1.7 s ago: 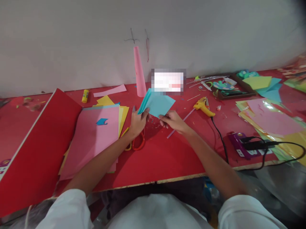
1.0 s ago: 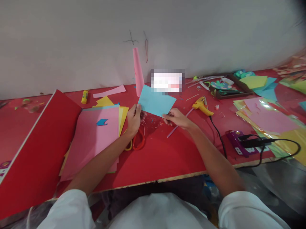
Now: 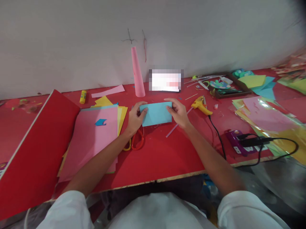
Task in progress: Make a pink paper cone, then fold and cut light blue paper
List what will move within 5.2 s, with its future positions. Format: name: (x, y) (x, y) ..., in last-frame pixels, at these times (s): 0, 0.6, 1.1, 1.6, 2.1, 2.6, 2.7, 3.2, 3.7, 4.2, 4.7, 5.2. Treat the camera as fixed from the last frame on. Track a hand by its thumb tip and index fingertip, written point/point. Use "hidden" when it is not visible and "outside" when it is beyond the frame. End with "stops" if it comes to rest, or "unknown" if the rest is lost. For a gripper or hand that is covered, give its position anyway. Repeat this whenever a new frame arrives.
folded light blue paper: (156, 114) (156, 115) (157, 115) (158, 117) (157, 116) (161, 130) (160, 131) (161, 127) (165, 121) (163, 117) (162, 115) (155, 115)
left hand: (147, 109)/(147, 105) (148, 109)/(147, 106) (147, 109)/(146, 107) (149, 110)/(148, 107) (147, 109)/(146, 105) (155, 117)/(153, 116) (155, 117)/(153, 117) (155, 116)/(153, 115) (154, 115)/(153, 115) (153, 114)/(151, 109) (150, 110)/(145, 107) (157, 117)/(151, 116)
right hand: (166, 106)/(164, 101) (167, 104)/(165, 104) (165, 106)/(165, 109) (165, 108)/(169, 114) (166, 107)/(169, 114) (161, 121)/(169, 124) (158, 120)/(168, 123) (161, 117)/(169, 121) (166, 112)/(175, 117) (166, 109)/(175, 115) (166, 107)/(175, 113) (163, 108)/(168, 115)

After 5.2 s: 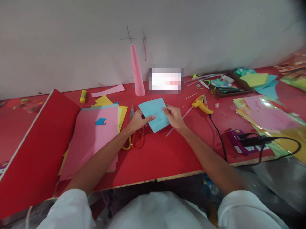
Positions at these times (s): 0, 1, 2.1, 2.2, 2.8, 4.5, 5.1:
folded light blue paper: (155, 114) (160, 114) (157, 111) (160, 108) (155, 107) (153, 101) (151, 99)
left hand: (156, 117)/(151, 115) (149, 107)/(148, 113) (158, 118)/(152, 125) (159, 120)/(154, 126) (156, 115)/(152, 122) (152, 109)/(148, 117) (154, 113)/(149, 110)
right hand: (163, 107)/(168, 115) (166, 106)/(174, 113) (168, 105)/(170, 113) (170, 104)/(172, 113) (164, 107)/(167, 115) (161, 109)/(162, 116) (159, 110)/(161, 114)

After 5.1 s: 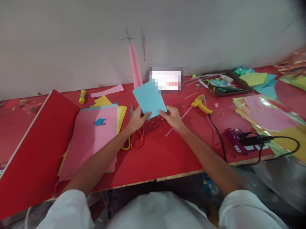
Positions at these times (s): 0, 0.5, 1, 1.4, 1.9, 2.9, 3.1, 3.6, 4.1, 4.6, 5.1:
folded light blue paper: (150, 99) (156, 102) (155, 99) (152, 100) (155, 101) (151, 98) (151, 98) (151, 98) (151, 97) (156, 103) (152, 109)
left hand: (153, 113)/(149, 110) (154, 114)/(151, 109) (153, 114)/(149, 110) (154, 114)/(148, 112) (153, 114)/(149, 114) (152, 112)/(147, 112) (152, 112)/(147, 112) (152, 112)/(147, 112) (152, 112)/(147, 111) (152, 112)/(150, 113) (142, 104)/(139, 112)
right hand: (158, 110)/(160, 114) (162, 107)/(167, 113) (152, 115)/(154, 120) (157, 110)/(157, 120) (168, 103)/(165, 109) (166, 106)/(169, 107) (167, 106)/(169, 108) (165, 108)/(167, 109) (169, 107)/(171, 110) (160, 109)/(162, 112) (160, 112)/(164, 114)

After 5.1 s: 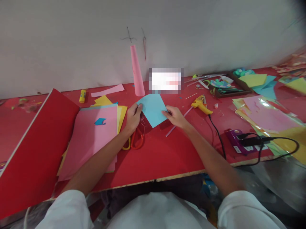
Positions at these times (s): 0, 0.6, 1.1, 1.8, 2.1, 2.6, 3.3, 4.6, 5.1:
folded light blue paper: (153, 109) (152, 108) (153, 109) (154, 101) (156, 105) (156, 105) (159, 105) (137, 93) (128, 82)
scissors with yellow and red handles: (131, 135) (131, 135) (131, 135) (131, 135) (131, 135) (131, 135) (131, 135) (131, 135) (134, 127)
left hand: (142, 104)/(140, 112) (144, 105)/(144, 109) (143, 107)/(144, 99) (147, 107)/(143, 112) (147, 107)/(143, 114) (147, 107)/(143, 114) (143, 112)/(149, 105) (139, 99)/(136, 110) (134, 91)/(129, 102)
right hand: (160, 112)/(164, 114) (160, 112)/(163, 112) (162, 110)/(160, 104) (177, 99)/(165, 106) (163, 107)/(166, 113) (162, 107)/(166, 113) (166, 104)/(171, 111) (150, 117)/(150, 114) (138, 142)/(140, 133)

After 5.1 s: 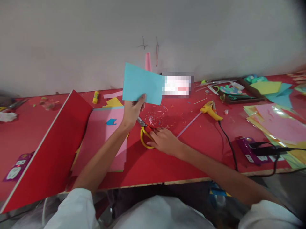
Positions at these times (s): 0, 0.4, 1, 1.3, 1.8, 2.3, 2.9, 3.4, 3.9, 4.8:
folded light blue paper: (142, 85) (134, 77) (111, 76) (150, 96) (161, 105) (161, 94) (142, 66) (156, 75) (152, 77) (153, 81)
scissors with yellow and red handles: (145, 128) (145, 126) (167, 112) (192, 103) (190, 105) (199, 101) (168, 114) (169, 117) stops
left hand: (147, 94)/(142, 104) (140, 89)/(139, 95) (124, 84)/(124, 93) (156, 104)/(155, 114) (165, 112)/(163, 121) (153, 103)/(152, 108) (136, 86)/(134, 96) (149, 95)/(145, 101) (150, 95)/(148, 104) (154, 99)/(152, 112)
right hand: (147, 143)/(149, 135) (150, 134)/(149, 124) (158, 128)/(162, 121) (174, 111)/(178, 115) (173, 112)/(179, 117) (182, 107)/(185, 112) (165, 124)/(164, 125) (165, 126)/(162, 126) (168, 125)/(166, 127) (169, 128)/(161, 128)

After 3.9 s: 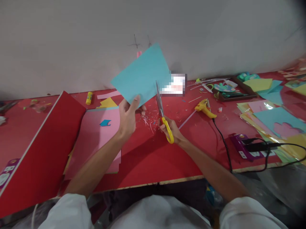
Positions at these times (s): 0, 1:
left hand: (141, 96)/(140, 104) (146, 99)/(145, 112)

